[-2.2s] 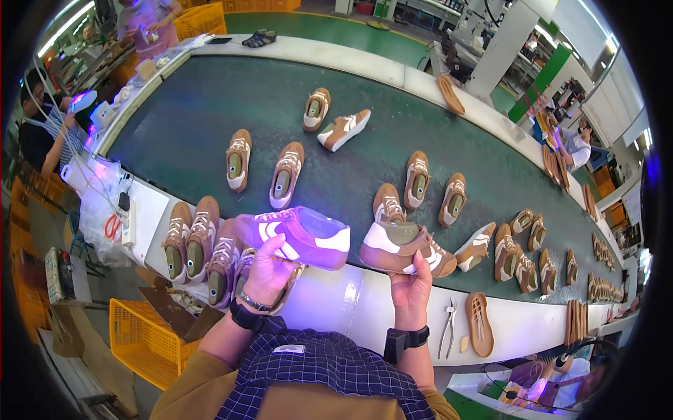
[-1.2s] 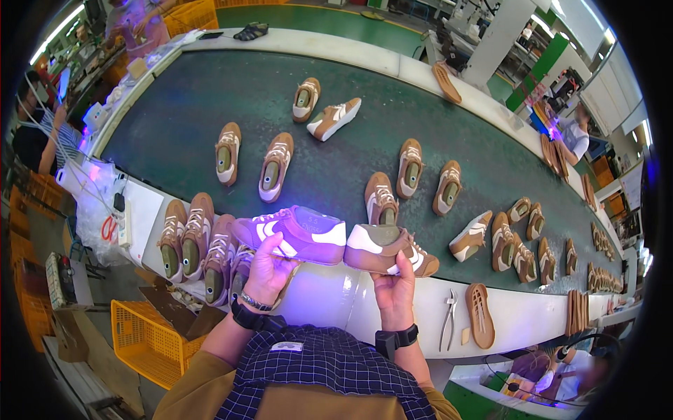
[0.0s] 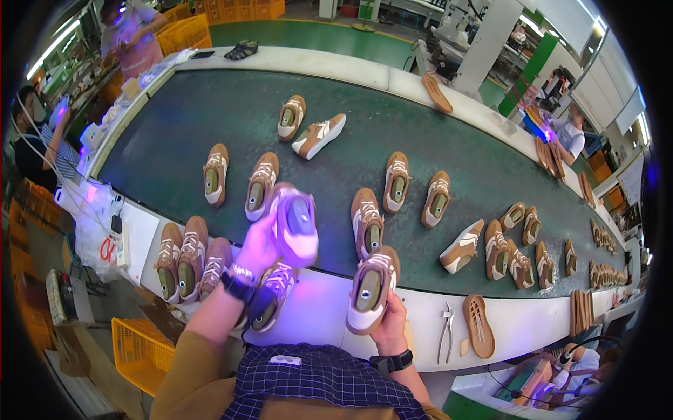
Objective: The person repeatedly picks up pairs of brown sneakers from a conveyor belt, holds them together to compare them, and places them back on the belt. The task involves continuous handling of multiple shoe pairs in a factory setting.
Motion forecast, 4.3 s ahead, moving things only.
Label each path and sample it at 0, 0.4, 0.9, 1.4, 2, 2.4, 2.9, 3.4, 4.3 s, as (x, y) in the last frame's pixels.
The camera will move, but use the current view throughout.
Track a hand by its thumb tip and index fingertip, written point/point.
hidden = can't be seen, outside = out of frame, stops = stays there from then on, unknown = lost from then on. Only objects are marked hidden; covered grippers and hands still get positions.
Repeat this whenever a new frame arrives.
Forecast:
brown sneaker with white stripes: (293, 224) (293, 190) (281, 186) stops
brown sneaker with white stripes: (373, 289) (374, 268) (348, 135) stops
brown sneaker with white stripes: (367, 220) (367, 220) (362, 222) (324, 259) (290, 273) (307, 277) (290, 299) (281, 292) (309, 269)
brown sneaker with white stripes: (396, 182) (396, 182) (396, 182) (396, 182) (388, 187) (392, 263) (350, 294) (343, 278) (362, 257)
left hand: (275, 212)/(290, 207) (287, 214)/(289, 211) (287, 255)/(293, 247) (318, 257)/(332, 253) (274, 268)/(301, 270) (281, 266)/(329, 280) (272, 292)/(320, 311) (249, 294)/(283, 286) (307, 287)/(296, 253)
right hand: (389, 289)/(373, 276) (392, 263)/(367, 252) (356, 213)/(382, 201) (370, 269)/(360, 254) (391, 197)/(392, 194) (418, 299)/(380, 265) (385, 330)/(347, 296) (357, 335)/(368, 266) (355, 304)/(398, 259)

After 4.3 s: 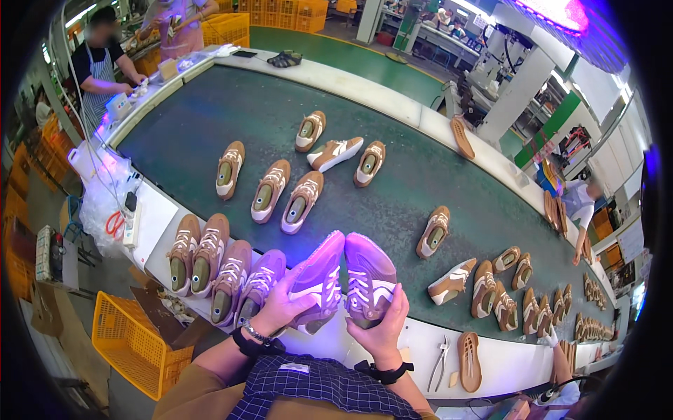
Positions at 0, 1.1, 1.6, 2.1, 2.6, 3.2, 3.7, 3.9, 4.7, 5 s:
brown sneaker with white stripes: (318, 281) (330, 298) (307, 269) (297, 266) (301, 268) (300, 269) (308, 272) (324, 239) (324, 203) (324, 203)
brown sneaker with white stripes: (369, 279) (377, 310) (402, 299) (397, 294) (397, 295) (397, 296) (399, 301) (390, 307) (375, 177) (375, 177)
left hand: (316, 298)/(308, 265) (312, 296)/(336, 288) (294, 264)/(308, 250) (291, 263)/(301, 256) (296, 264)/(304, 257) (296, 266)/(302, 257) (302, 267)/(310, 254) (312, 223)/(333, 223) (297, 298)/(295, 286) (301, 342)/(287, 309)
right hand: (353, 320)/(401, 286) (401, 339)/(379, 297) (425, 302)/(413, 282) (416, 297)/(405, 285) unknown

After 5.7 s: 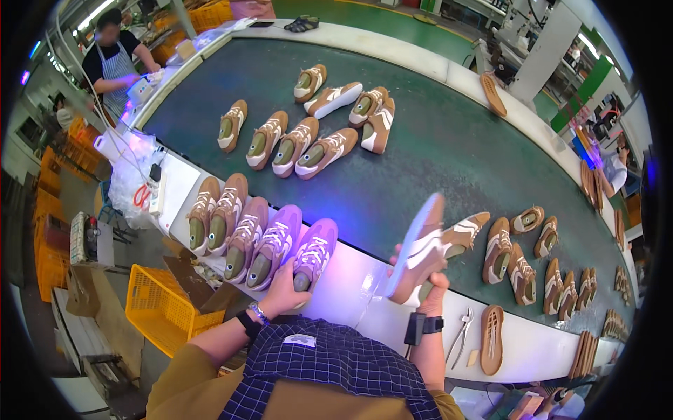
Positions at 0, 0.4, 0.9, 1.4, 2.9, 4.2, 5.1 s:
brown sneaker with white stripes: (419, 250) (371, 272) (376, 267) (380, 259) (392, 282) (398, 280) (429, 293)
brown sneaker with white stripes: (313, 255) (323, 260) (322, 257) (340, 253) (355, 300) stops
brown sneaker with white stripes: (274, 247) (274, 247) (274, 247) (274, 247) (297, 250) (335, 258) (383, 283)
left hand: (308, 295)/(292, 258) (299, 295)/(306, 253) (289, 290)/(307, 245) (318, 278)/(323, 232) (299, 282)/(287, 249) (311, 294)/(325, 248) (367, 293)/(377, 246)
right hand: (434, 275)/(414, 242) (384, 303)/(376, 268) (389, 308)/(382, 258) (398, 282)/(396, 248) (419, 284)/(393, 273) (425, 287)/(403, 264) (439, 309)/(425, 275)

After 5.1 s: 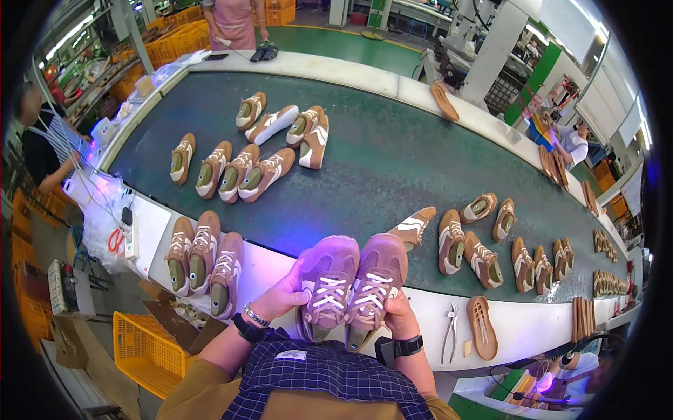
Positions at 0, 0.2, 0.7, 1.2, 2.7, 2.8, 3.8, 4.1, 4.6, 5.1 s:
brown sneaker with white stripes: (375, 289) (373, 288) (372, 285) (399, 265) (397, 274) (398, 274) (375, 265) (384, 156) stops
brown sneaker with white stripes: (319, 311) (319, 311) (319, 311) (319, 311) (319, 311) (319, 311) (319, 311) (325, 295) (294, 288) (314, 288)
brown sneaker with white stripes: (328, 286) (325, 286) (327, 284) (304, 253) (310, 262) (311, 262) (299, 202) stops
brown sneaker with white stripes: (412, 227) (412, 227) (412, 227) (412, 227) (412, 227) (412, 227) (412, 227) (412, 227) (403, 227) (379, 264)
left hand: (312, 295)/(319, 253) (310, 295)/(321, 259) (313, 287)/(322, 261) (294, 253)/(304, 234) (300, 258)/(307, 247) (300, 258)/(306, 247) (304, 259)/(292, 243) (343, 319)/(346, 296) (302, 310)/(307, 295) (333, 303)/(322, 270)
right hand: (387, 301)/(371, 273) (384, 299)/(370, 272) (385, 291)/(371, 269) (413, 265)/(406, 250) (410, 277)/(402, 266) (410, 277)/(403, 266) (396, 260)/(378, 251) (395, 169)/(394, 169) (385, 228)/(421, 226) (372, 266)/(390, 245)

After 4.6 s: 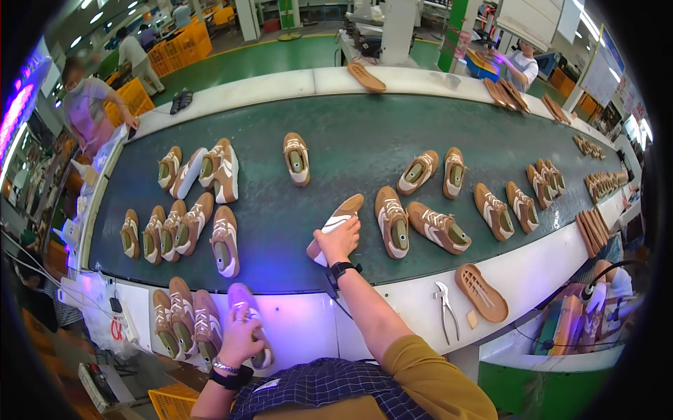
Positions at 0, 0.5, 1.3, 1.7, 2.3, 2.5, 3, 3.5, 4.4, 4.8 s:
brown sneaker with white stripes: (335, 226) (312, 276) (276, 325) (277, 312) stops
brown sneaker with white stripes: (392, 222) (392, 222) (356, 259) (305, 307) (328, 306) (330, 306) (308, 305) (292, 318) (319, 315) (323, 316)
brown sneaker with white stripes: (417, 171) (417, 171) (417, 171) (417, 171) (415, 172) (409, 183) (368, 284) (345, 301) (340, 287) (354, 296)
left hand: (261, 340)/(260, 325) (279, 327)/(257, 299) (284, 334)/(276, 313) (319, 334)/(290, 301) (333, 346)/(315, 308) (331, 339)/(313, 304) (301, 339)/(297, 300) (283, 356)/(280, 309) (317, 325)/(311, 295) (313, 320)/(320, 296)
right hand: (320, 233)/(359, 216) (308, 280)/(327, 249) (362, 276)/(363, 267) (380, 214)/(394, 208) (404, 179)/(420, 182) (413, 188)/(409, 185) (402, 308)/(374, 281) (384, 326)/(356, 290) (364, 322)/(362, 265) (380, 285)/(357, 284)

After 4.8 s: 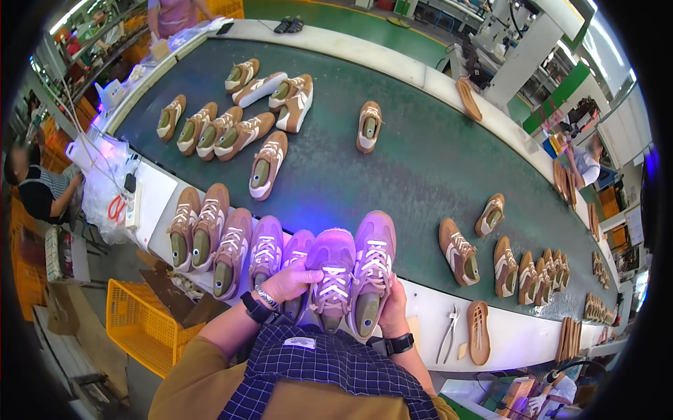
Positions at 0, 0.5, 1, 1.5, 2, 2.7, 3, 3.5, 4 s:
brown sneaker with white stripes: (331, 276) (325, 245) (318, 239) (322, 243) (324, 245) (322, 247) (326, 233) (298, 172) (298, 172)
brown sneaker with white stripes: (372, 271) (410, 259) (413, 265) (412, 266) (412, 266) (418, 271) (408, 279) (389, 269) (407, 141)
left hand: (322, 276)/(337, 257) (308, 231)/(322, 218) (294, 230)/(306, 223) (298, 232)/(309, 226) (302, 234)/(311, 228) (305, 235)/(311, 226) (304, 208)/(317, 203) (297, 230)/(296, 222) (309, 262)/(313, 253)
right hand: (396, 274)/(374, 263) (417, 265)/(413, 245) (419, 272)/(418, 259) (418, 272)/(416, 259) (418, 273)/(416, 260) (415, 280)/(419, 264) (421, 283)/(414, 265) (405, 270)/(390, 260) (397, 207)/(397, 201)

